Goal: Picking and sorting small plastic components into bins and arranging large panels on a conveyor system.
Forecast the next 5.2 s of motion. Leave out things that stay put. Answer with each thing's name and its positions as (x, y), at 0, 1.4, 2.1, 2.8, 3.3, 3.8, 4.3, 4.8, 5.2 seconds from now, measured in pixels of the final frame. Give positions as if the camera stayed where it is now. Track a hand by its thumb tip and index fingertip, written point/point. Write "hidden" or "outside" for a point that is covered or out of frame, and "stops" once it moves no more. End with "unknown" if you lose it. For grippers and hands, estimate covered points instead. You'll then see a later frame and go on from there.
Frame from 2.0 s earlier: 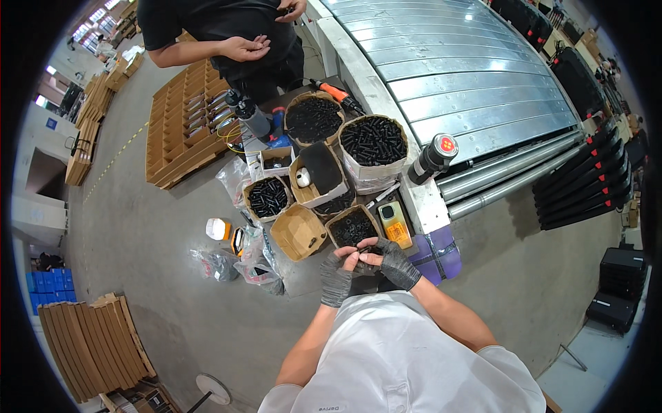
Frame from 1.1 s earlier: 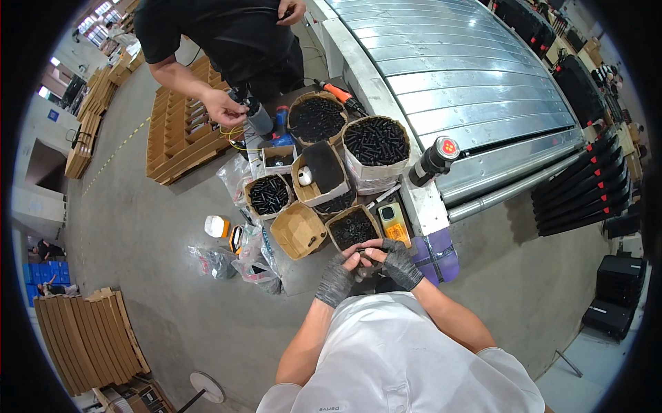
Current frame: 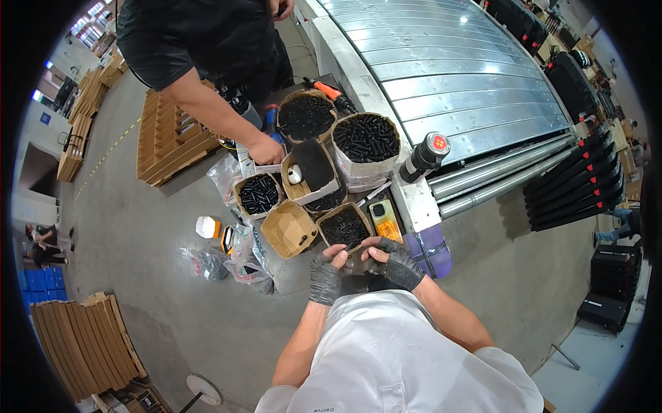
left hand: (345, 253)/(344, 247) (346, 245)/(347, 240) (345, 244)/(345, 239) (335, 253)/(338, 246) (346, 252)/(348, 247) (352, 254)/(356, 249) (351, 251)/(357, 247) (338, 251)/(343, 245) (337, 252)/(342, 247)
right hand: (372, 249)/(365, 247) (356, 249)/(359, 245) (367, 245)/(364, 242) (377, 246)/(366, 239) (377, 240)/(368, 242) (372, 242)/(367, 239) (365, 250)/(362, 241) (384, 247)/(364, 239) (379, 256)/(364, 244)

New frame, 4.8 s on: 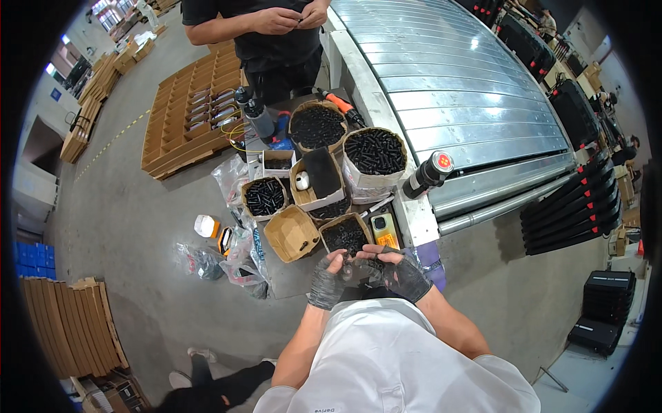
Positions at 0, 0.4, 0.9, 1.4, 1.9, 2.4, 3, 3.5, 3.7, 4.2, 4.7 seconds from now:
handful of small black bolts and washers: (357, 258) (357, 259) (359, 256) (361, 254) (358, 254) (354, 254) (352, 251) (333, 250) (323, 244) (303, 228) (300, 223)
left hand: (339, 256)/(344, 251) (338, 258)/(343, 253) (339, 258)/(344, 253) (342, 258)/(348, 253) (345, 256)/(349, 250) (347, 254)/(350, 250) (345, 251)/(348, 246) (336, 258)/(331, 242) (310, 267)/(304, 255) (292, 255)/(281, 247) (290, 259)/(283, 253)
right hand: (384, 255)/(365, 246) (379, 263)/(365, 252) (380, 257)/(366, 249) (377, 251)/(371, 254) (370, 251)/(369, 262) (360, 252)/(364, 254) (361, 255)/(360, 249) (343, 249)/(343, 244) (324, 246)/(326, 242) (304, 229)/(307, 227) (347, 240)/(347, 239)

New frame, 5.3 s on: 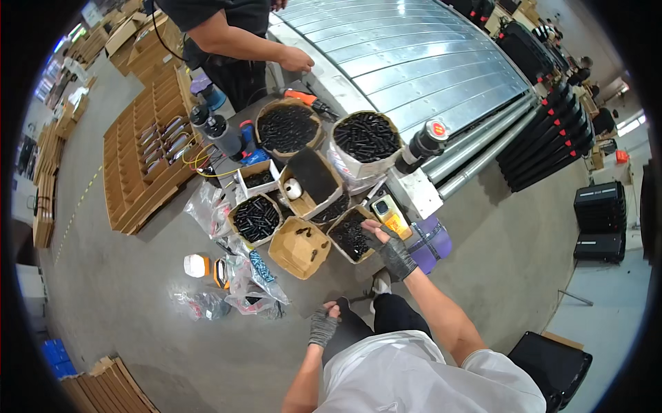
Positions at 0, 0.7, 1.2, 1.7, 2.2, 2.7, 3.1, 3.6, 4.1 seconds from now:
black treadmill deck panel with central MY-HI logo: (553, 168) (553, 168) (553, 168) (553, 168) (554, 130) (548, 132) (559, 152) (559, 161) (532, 181)
left hand: (336, 305)/(337, 303) (466, 284)/(462, 280) (528, 222)/(522, 220) (587, 136)/(583, 134) (595, 118)/(593, 110) (588, 110)/(587, 106) (604, 134)/(605, 129) (600, 150)/(601, 141) (575, 164)/(574, 158)
right hand: (377, 229)/(368, 221) (477, 268)/(469, 264) (577, 238)/(573, 230) (547, 193)/(545, 196) (562, 226)/(558, 229) (581, 173)/(578, 174) (594, 138)/(590, 137) (584, 166)/(578, 165) (555, 176)/(553, 167)

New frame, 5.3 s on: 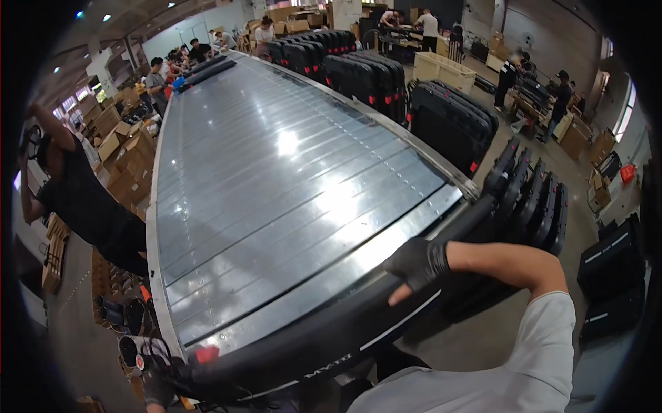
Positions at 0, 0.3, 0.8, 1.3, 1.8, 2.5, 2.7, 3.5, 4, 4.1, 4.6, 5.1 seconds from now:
black treadmill deck panel with central MY-HI logo: (336, 332) (312, 294) (323, 285) (317, 267) (240, 136) (226, 113) stops
black treadmill deck panel with MY-HI logo at one end: (554, 222) (554, 222) (554, 222) (554, 222) (554, 222) (554, 222) (554, 222) (520, 244) (567, 275) (557, 284) (532, 309) (457, 353)
left hand: (168, 376)/(164, 371) (168, 310)/(165, 307) (317, 377)/(333, 375) (268, 297)/(275, 294) (232, 180)/(227, 178) (438, 225)/(439, 224) (511, 230)/(510, 227) (548, 186)/(543, 182) (576, 239)/(578, 229) (579, 255)/(582, 243) (546, 325)/(553, 305) (441, 400)/(447, 388)
right hand: (394, 301)/(401, 271) (333, 219)/(341, 208) (437, 292)/(425, 302) (400, 238)/(386, 245) (307, 126)/(307, 120) (430, 327)/(427, 326) (460, 373)/(457, 372) outside (568, 264)/(569, 254) (566, 256)/(565, 244) (531, 332)/(521, 333) (495, 325)/(498, 308)

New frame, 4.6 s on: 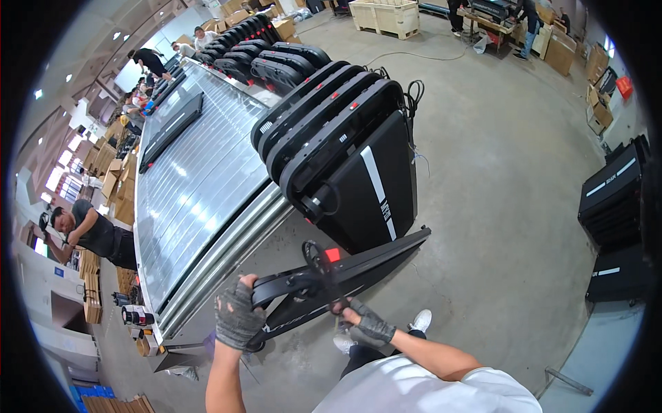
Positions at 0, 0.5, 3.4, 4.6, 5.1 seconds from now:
black treadmill deck panel with MY-HI logo at one end: (339, 279) (300, 311) (210, 205) (177, 161) (177, 161)
left hand: (254, 303)/(254, 280) (217, 339)/(214, 328) (176, 250)/(182, 247) (254, 165)/(262, 158) (389, 95)/(385, 78)
right hand: (345, 310)/(338, 306) (379, 286)/(378, 266) (221, 178)/(223, 180) (369, 350)/(370, 352) (403, 393)/(398, 393)

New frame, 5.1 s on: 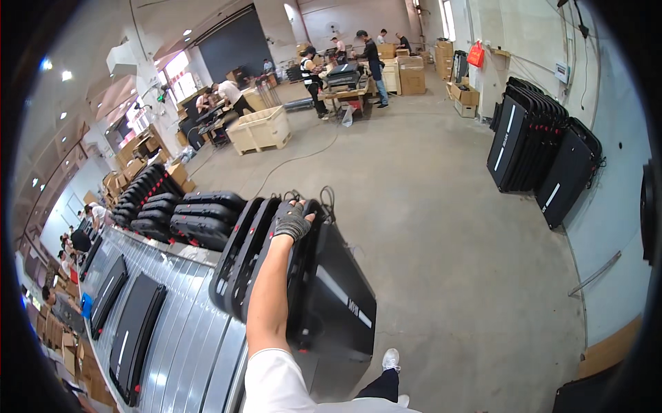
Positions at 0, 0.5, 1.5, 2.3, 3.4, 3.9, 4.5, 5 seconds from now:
black treadmill deck panel with central MY-HI logo: (331, 299) (325, 294) (343, 383) outside outside outside (225, 411) (213, 404)
left hand: (313, 216)/(302, 201) (315, 215)/(310, 215) outside outside unknown
right hand: outside (481, 364)/(486, 361) (373, 409)/(366, 402) (383, 368)/(377, 364) (167, 398)/(172, 379) outside (259, 398)/(268, 403) (262, 373)/(264, 381)

